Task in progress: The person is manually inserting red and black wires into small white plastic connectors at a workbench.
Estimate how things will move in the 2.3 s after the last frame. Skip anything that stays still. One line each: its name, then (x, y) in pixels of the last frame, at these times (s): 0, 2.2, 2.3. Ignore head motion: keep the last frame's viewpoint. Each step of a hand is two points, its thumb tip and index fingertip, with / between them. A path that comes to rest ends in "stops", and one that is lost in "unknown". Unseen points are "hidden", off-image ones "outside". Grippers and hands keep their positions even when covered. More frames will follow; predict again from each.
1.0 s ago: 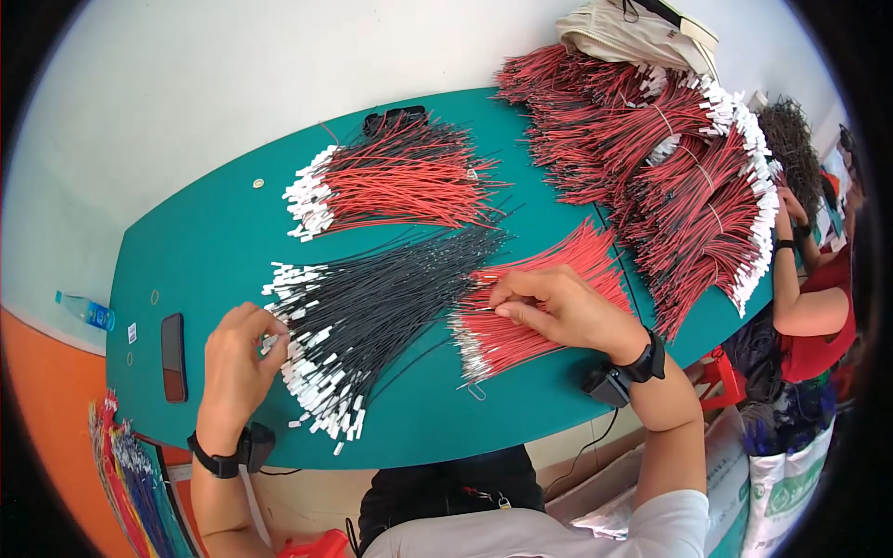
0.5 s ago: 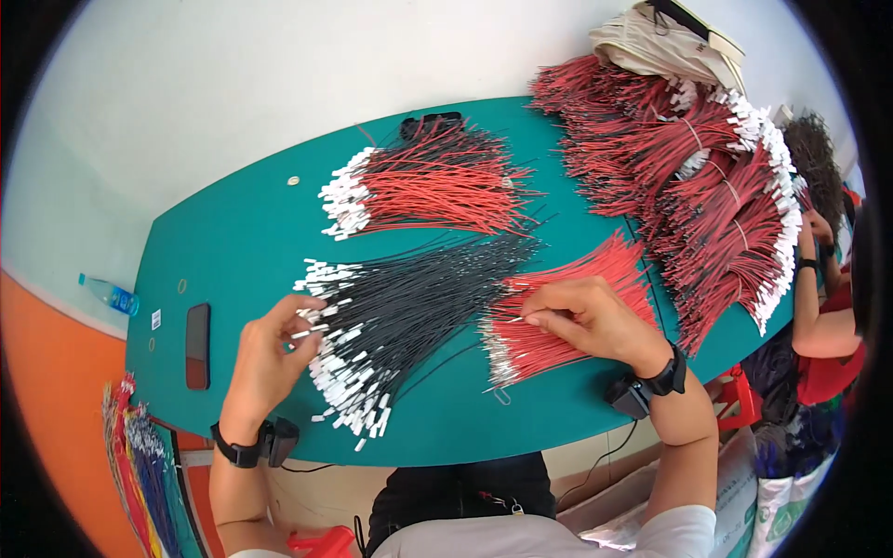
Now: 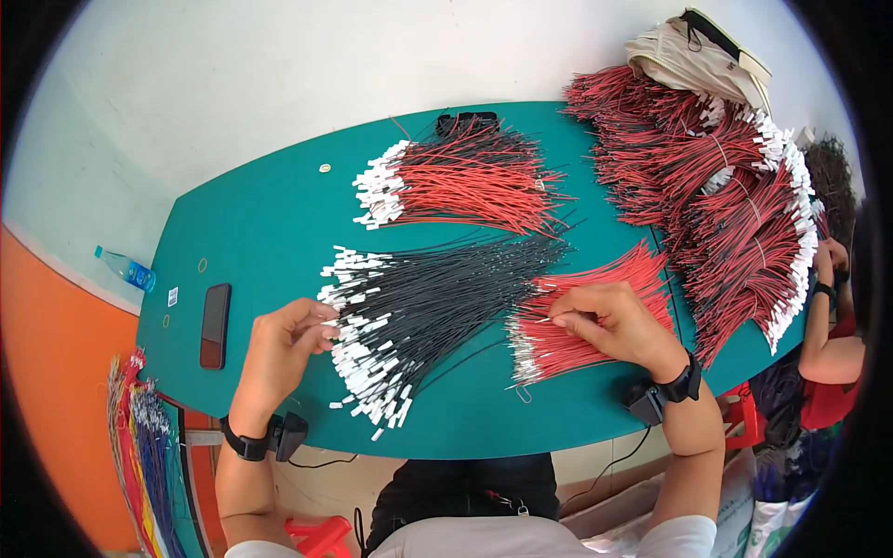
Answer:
black wire with white connector: (339, 322) (576, 273) (576, 273)
red wire with metal terminal: (547, 319) (534, 340) (533, 340)
left hand: (323, 331)/(331, 316) (514, 343)/(517, 337) (514, 343)/(517, 337)
right hand: (560, 324)/(557, 316) (543, 347)/(543, 340) (542, 347)/(542, 340)

